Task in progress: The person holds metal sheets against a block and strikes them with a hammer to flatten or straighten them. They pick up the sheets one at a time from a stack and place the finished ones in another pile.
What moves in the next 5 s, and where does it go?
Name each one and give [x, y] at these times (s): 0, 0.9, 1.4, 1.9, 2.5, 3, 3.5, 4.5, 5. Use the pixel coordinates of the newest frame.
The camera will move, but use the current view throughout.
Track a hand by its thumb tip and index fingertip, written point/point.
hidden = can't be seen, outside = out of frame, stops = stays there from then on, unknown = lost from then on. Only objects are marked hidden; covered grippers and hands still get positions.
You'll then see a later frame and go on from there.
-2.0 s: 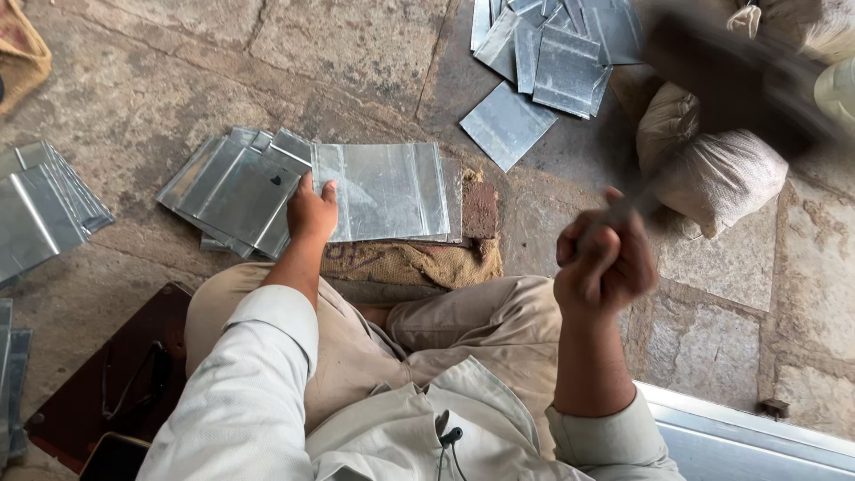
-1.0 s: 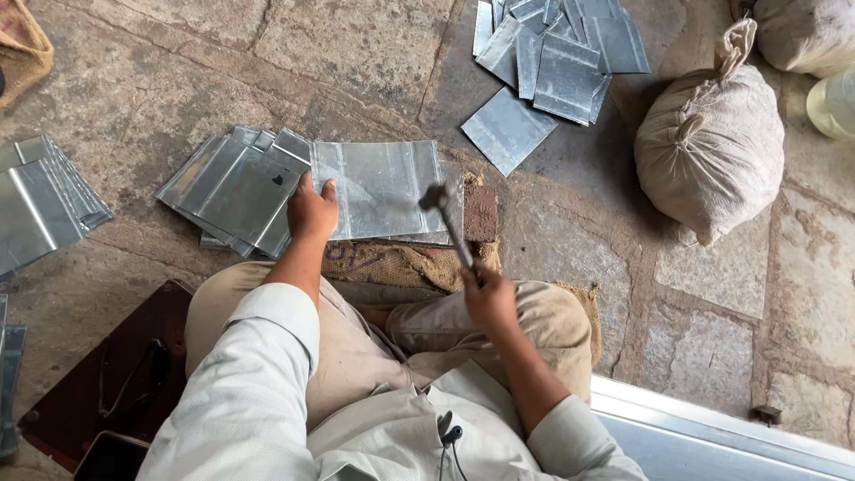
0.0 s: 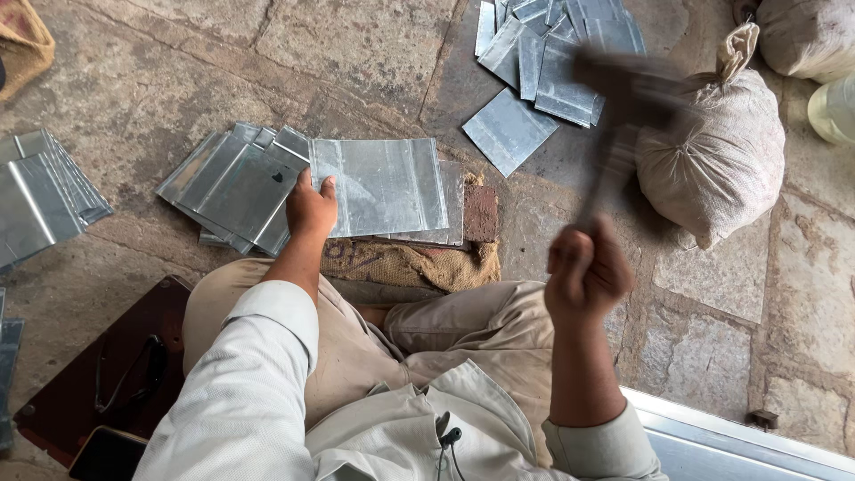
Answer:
metal hammer: [611, 144] [509, 246] [455, 243] [630, 170] [504, 190] [470, 217] [474, 219] [470, 214] [458, 228]
left hand: [332, 178]/[309, 170] [333, 177]/[309, 168] [332, 177]/[309, 170] [334, 185]/[311, 170] [331, 182]/[318, 175] [329, 182]/[313, 176] [321, 180]/[309, 176] [314, 176]/[302, 176] [313, 174]/[300, 174]
right hand: [576, 244]/[571, 222] [492, 278]/[487, 275] [465, 294]/[472, 283] [568, 234]/[562, 219] [493, 241]/[491, 247] [481, 256]/[482, 248] [481, 266]/[485, 260] [473, 258]/[478, 249] [474, 274]/[479, 265]

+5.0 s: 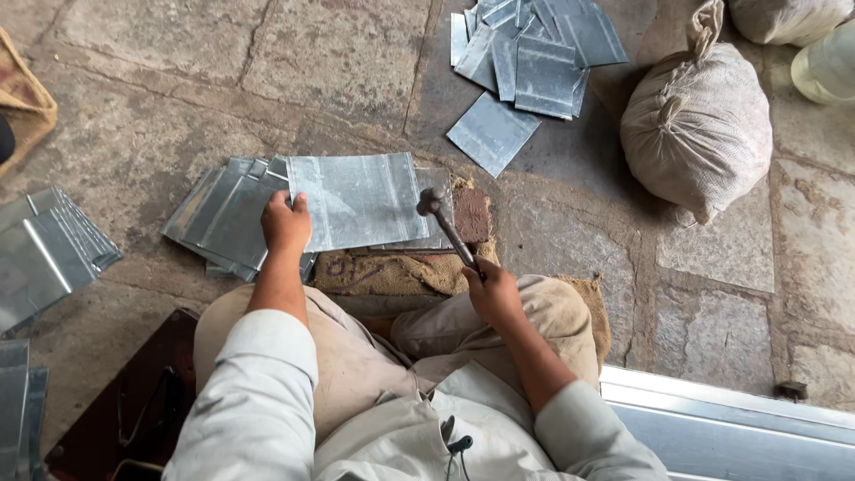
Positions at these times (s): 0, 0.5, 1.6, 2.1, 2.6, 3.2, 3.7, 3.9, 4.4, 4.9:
metal hammer: [448, 230] [480, 237] [524, 191] [468, 176] [453, 184] [454, 181] [440, 215] [487, 148] [458, 196] [442, 227]
plain galvanized metal sheet: [357, 202] [361, 204] [386, 214] [388, 218] [386, 217] stops
left hand: [303, 195]/[291, 196] [314, 198]/[303, 194] [353, 211]/[317, 205] [355, 211]/[313, 199] [352, 212]/[313, 200] [351, 210]/[313, 199] stops
right hand: [468, 273]/[473, 264] [485, 266]/[479, 274] [509, 252]/[526, 235] [476, 231]/[487, 210] [470, 236]/[474, 219] [469, 227]/[479, 205] [458, 253]/[463, 244] [502, 219]/[496, 214] [478, 242]/[479, 234] [467, 257]/[465, 259]

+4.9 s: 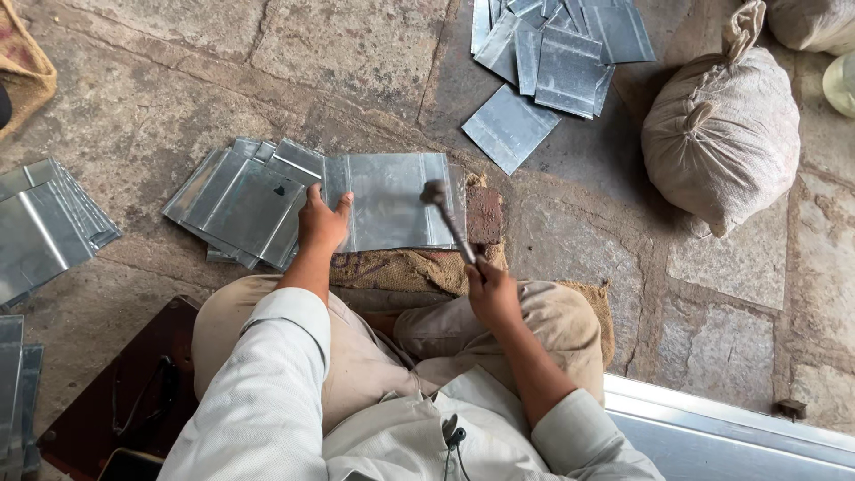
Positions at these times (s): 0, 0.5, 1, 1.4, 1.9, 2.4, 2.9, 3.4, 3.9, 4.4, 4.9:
metal hammer: [450, 223] [534, 211] [612, 176] [495, 169] [446, 210] [454, 219] [497, 225] [458, 231] [464, 215] [450, 224] [491, 244]
plain galvanized metal sheet: [389, 202] [384, 197] [378, 192] [374, 188] [370, 186] [369, 185] [368, 184] [366, 184] [370, 183] [366, 182] [360, 187]
left hand: [351, 195]/[317, 184] [345, 191]/[312, 184] [336, 187]/[307, 183] [333, 186]/[303, 181] [330, 183]/[297, 182] [329, 183]/[298, 182] [327, 184]/[299, 184] [327, 184]/[297, 183] [330, 184]/[299, 183] [322, 182]/[295, 181] [298, 187]/[304, 188]
right hand: [474, 255]/[472, 257] [514, 258]/[507, 259] [555, 253]/[551, 231] [504, 243]/[501, 240] [465, 257]/[470, 251] [469, 260]/[469, 253] [487, 268]/[485, 267] [471, 278]/[474, 267] [470, 263]/[469, 260] [475, 268]/[480, 259] [482, 277]/[483, 284]

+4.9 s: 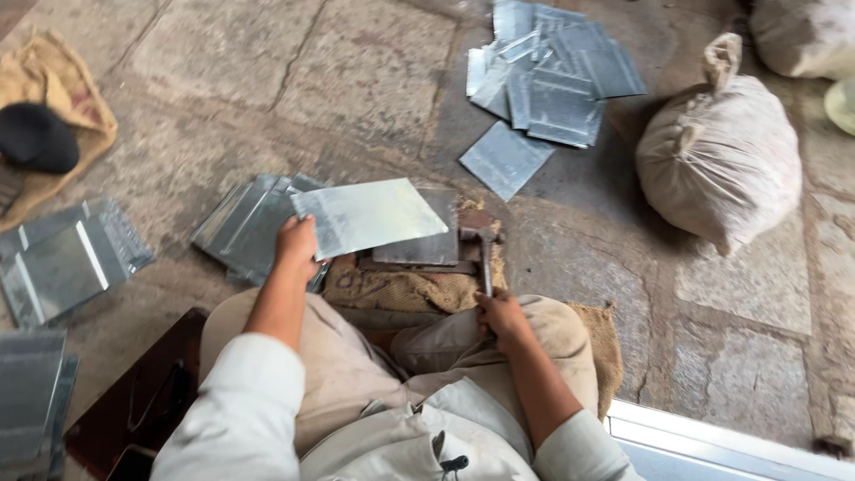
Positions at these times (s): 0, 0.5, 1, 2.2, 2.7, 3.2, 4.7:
metal hammer: [485, 261] [491, 269] [495, 262] [505, 267] [504, 269] [492, 270] [484, 268]
plain galvanized metal sheet: [370, 216] [551, 67] stops
ridged metal sheet with a black spot: [265, 228] [265, 228] [265, 228] [265, 228] [284, 219] [274, 158] [398, 223]
left hand: [311, 213]/[317, 214] [458, 115]/[457, 122] [263, 213]/[264, 221] [338, 256]/[316, 224] [322, 257]/[321, 232] [235, 146]/[237, 133] [360, 257]/[355, 250]
right hand: [478, 292]/[479, 299] [476, 297]/[480, 304] [484, 289]/[488, 294] [494, 284]/[495, 288] [489, 282]/[491, 286] [478, 284]/[483, 291] [475, 278]/[475, 279]

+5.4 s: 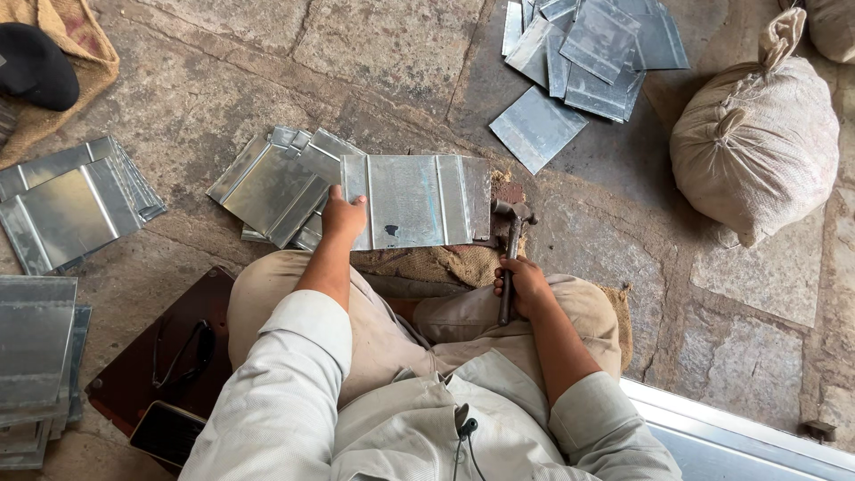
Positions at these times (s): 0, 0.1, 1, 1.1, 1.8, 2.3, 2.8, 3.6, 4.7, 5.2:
metal hammer: [512, 247] [511, 246] [733, 348] [621, 287] [522, 236] [662, 252] [519, 191] [622, 162] [460, 223] [735, 313]
ridged metal sheet with a black spot: [406, 200] [407, 200] [391, 177] [391, 175] [395, 179] [394, 176] [391, 174] [394, 175] [396, 179] [400, 179]
left hand: [363, 197]/[340, 189] [362, 196]/[340, 188] [360, 175]/[329, 178] [361, 175]/[330, 179] [361, 177]/[331, 179] [356, 174]/[333, 176] [353, 174]/[332, 177] [356, 175]/[333, 176] stops
right hand: [504, 259]/[504, 260] [504, 259]/[504, 260] [599, 268]/[618, 278] [548, 264]/[548, 259] [495, 255]/[484, 268] [585, 271]/[563, 252] [515, 231]/[503, 255] [590, 223]/[564, 231] [481, 247]/[478, 260] [614, 285]/[578, 252]

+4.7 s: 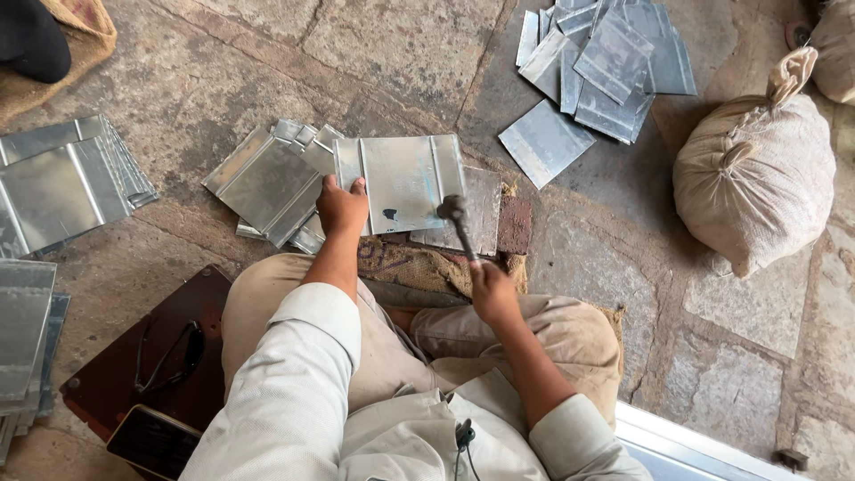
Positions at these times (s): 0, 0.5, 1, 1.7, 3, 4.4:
metal hammer: [462, 234] [737, 351] [660, 212] [656, 200] [520, 188] [514, 183]
ridged metal sheet with a black spot: [401, 184] [404, 185] [408, 186] [405, 195] [406, 203] [410, 208]
right hand: [483, 261]/[478, 273] [619, 313]/[585, 277] [606, 264]/[581, 249] [606, 253]/[587, 249] [524, 245]/[517, 259] [528, 236]/[515, 254]

